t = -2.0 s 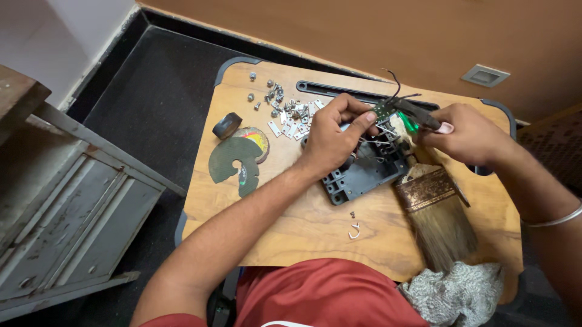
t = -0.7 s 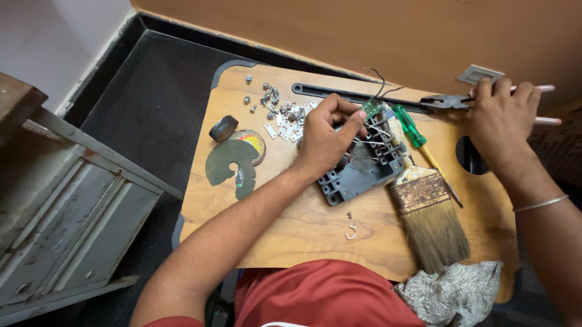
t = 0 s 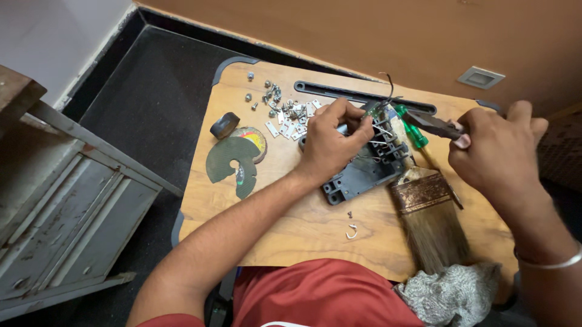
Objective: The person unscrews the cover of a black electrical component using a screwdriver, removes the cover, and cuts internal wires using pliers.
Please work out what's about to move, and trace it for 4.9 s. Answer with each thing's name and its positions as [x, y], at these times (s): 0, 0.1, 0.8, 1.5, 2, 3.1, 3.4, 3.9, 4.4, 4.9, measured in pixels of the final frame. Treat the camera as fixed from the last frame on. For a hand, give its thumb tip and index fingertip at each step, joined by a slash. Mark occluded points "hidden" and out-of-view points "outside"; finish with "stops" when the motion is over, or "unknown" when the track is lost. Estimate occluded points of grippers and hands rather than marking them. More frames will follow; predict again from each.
pliers with pale pink handles: [447, 130] [445, 129] [431, 102] [427, 101] [426, 107] [471, 95] [469, 98] [491, 84] [441, 109] [435, 107]
right hand: [471, 136]/[471, 128] [465, 134]/[468, 132] [457, 101]/[459, 80] [455, 89]/[462, 90] [447, 97]/[455, 102] [484, 107]/[496, 100] [477, 114]/[492, 93] [509, 102]/[509, 86] [467, 103]/[463, 96] [462, 112]/[462, 91]

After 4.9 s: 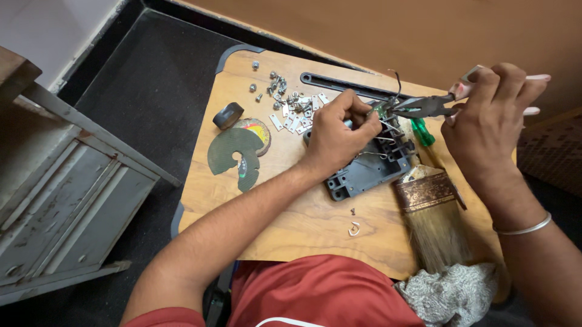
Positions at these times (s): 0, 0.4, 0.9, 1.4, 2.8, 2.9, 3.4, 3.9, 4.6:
pliers with pale pink handles: [447, 105] [444, 105] [442, 105] [441, 107] [434, 119] [436, 122] [454, 117] [476, 98] [485, 100]
right hand: [474, 112]/[477, 90] [470, 114]/[472, 93] [467, 114]/[472, 94] [454, 114]/[469, 95] [442, 117]/[457, 119] [442, 118]/[454, 117] [471, 119]/[474, 111] [492, 103]/[499, 91] [490, 109]/[508, 100]

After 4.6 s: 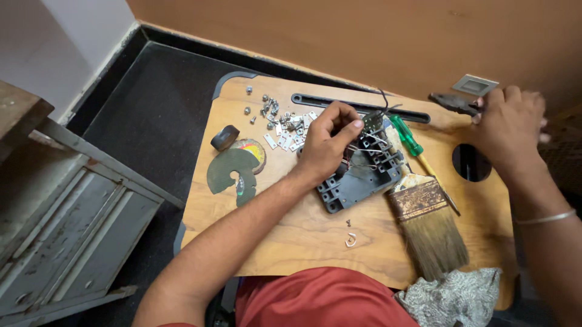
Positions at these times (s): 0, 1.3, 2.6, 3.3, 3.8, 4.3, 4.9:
pliers with pale pink handles: [471, 108] [484, 88] [404, 132] [397, 118] [447, 117] [416, 131] [397, 145]
black inner coil module with white wires: [346, 162] [346, 162] hidden hidden hidden hidden [356, 140]
left hand: [360, 124]/[357, 123] [373, 122]/[377, 124] [386, 129]/[389, 124] [384, 127]/[381, 110] [362, 130]/[363, 121] [361, 125]/[359, 127] [374, 129]/[360, 132]
right hand: [477, 115]/[493, 106] [439, 110]/[440, 98] [393, 153]/[404, 112] [409, 134]/[418, 111] [432, 150]/[433, 123] [417, 170]/[401, 145] [407, 186]/[385, 173]

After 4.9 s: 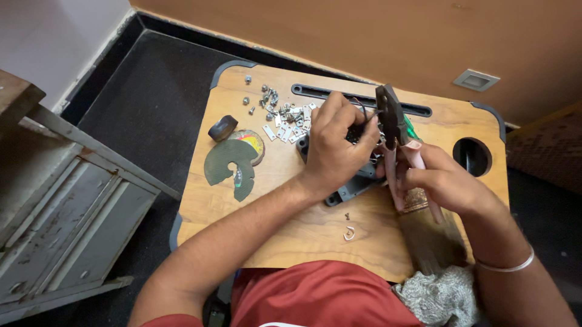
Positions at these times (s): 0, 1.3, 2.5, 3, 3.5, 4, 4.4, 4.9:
pliers with pale pink handles: [397, 139] [405, 137] [473, 109] [412, 125] [413, 140] [413, 142] [402, 131] [395, 128]
black inner coil module with white wires: [356, 134] hidden hidden hidden hidden hidden [370, 127] [367, 128]
left hand: [376, 122]/[362, 125] [374, 114]/[378, 108] [381, 120]/[381, 114] [378, 127]/[380, 116] [385, 144]/[388, 133] [387, 141]/[391, 138] [380, 100]/[380, 111] [379, 92]/[374, 107]
right hand: [407, 180]/[385, 167] [415, 189]/[401, 167] [442, 154]/[433, 118] [421, 142]/[425, 102] [425, 145]/[426, 114] [416, 146]/[422, 121] [398, 168]/[395, 155] [402, 177]/[380, 154]

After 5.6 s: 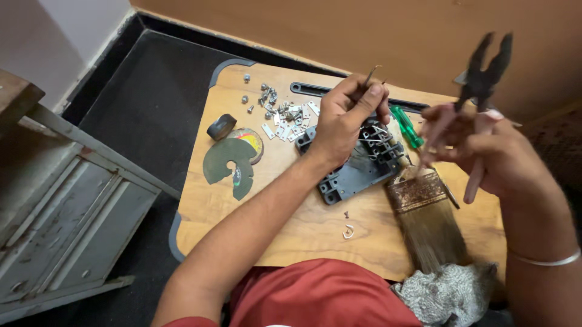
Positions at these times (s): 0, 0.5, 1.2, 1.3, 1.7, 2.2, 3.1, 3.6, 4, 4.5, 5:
pliers with pale pink handles: [473, 102] [472, 106] [416, 125] [415, 125] [413, 130] [392, 126] [398, 122] [421, 122] [420, 119] [462, 86] [424, 117]
black inner coil module with white wires: [370, 118] [377, 120] [369, 114] [368, 114] [369, 117] hidden hidden [377, 130] [377, 122] [364, 105] [369, 119]
left hand: [377, 89]/[382, 95] [384, 99]/[390, 102] [397, 106]/[396, 107] [396, 106]/[396, 107] [394, 107]/[387, 113] [378, 87]/[374, 106] [392, 79]/[391, 98] [405, 92]/[398, 129] [402, 87]/[387, 129] [362, 64]/[367, 93] [376, 91]/[378, 121]
right hand: [461, 146]/[438, 127] [462, 153]/[447, 126] [414, 167]/[395, 147] [417, 167]/[395, 145] [415, 168]/[411, 152] [399, 173]/[374, 141] [390, 168]/[386, 147] [420, 150]/[415, 126] [421, 158]/[402, 140] [433, 133]/[429, 107] [425, 157]/[409, 134]

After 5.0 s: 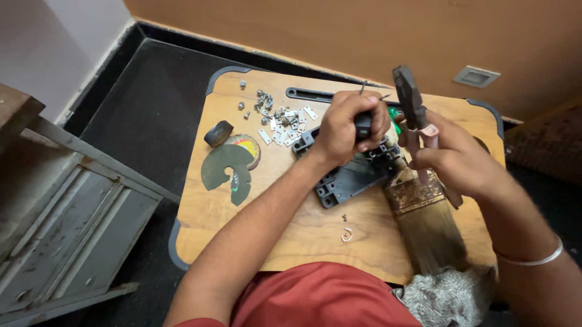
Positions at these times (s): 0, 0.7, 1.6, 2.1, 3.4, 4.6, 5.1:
pliers with pale pink handles: [417, 122] [402, 125] [443, 110] [511, 94] [455, 120] stops
small green circuit board with wires: hidden hidden hidden hidden [410, 150] [426, 160] [429, 161]
black inner coil module with white wires: [363, 124] [375, 118] [372, 123] [366, 139] [387, 142] [365, 145] [362, 133]
left hand: [370, 96]/[372, 126] [381, 91]/[378, 121] [373, 98]/[379, 123] [378, 97]/[384, 120] [412, 140]/[415, 110] [371, 172]/[365, 91] [371, 171]/[361, 80]
right hand: [420, 160]/[404, 138] [392, 167]/[382, 134] [432, 145]/[421, 111] [494, 135]/[479, 105] [383, 173]/[397, 128] [422, 173]/[423, 155] [420, 174]/[425, 141]

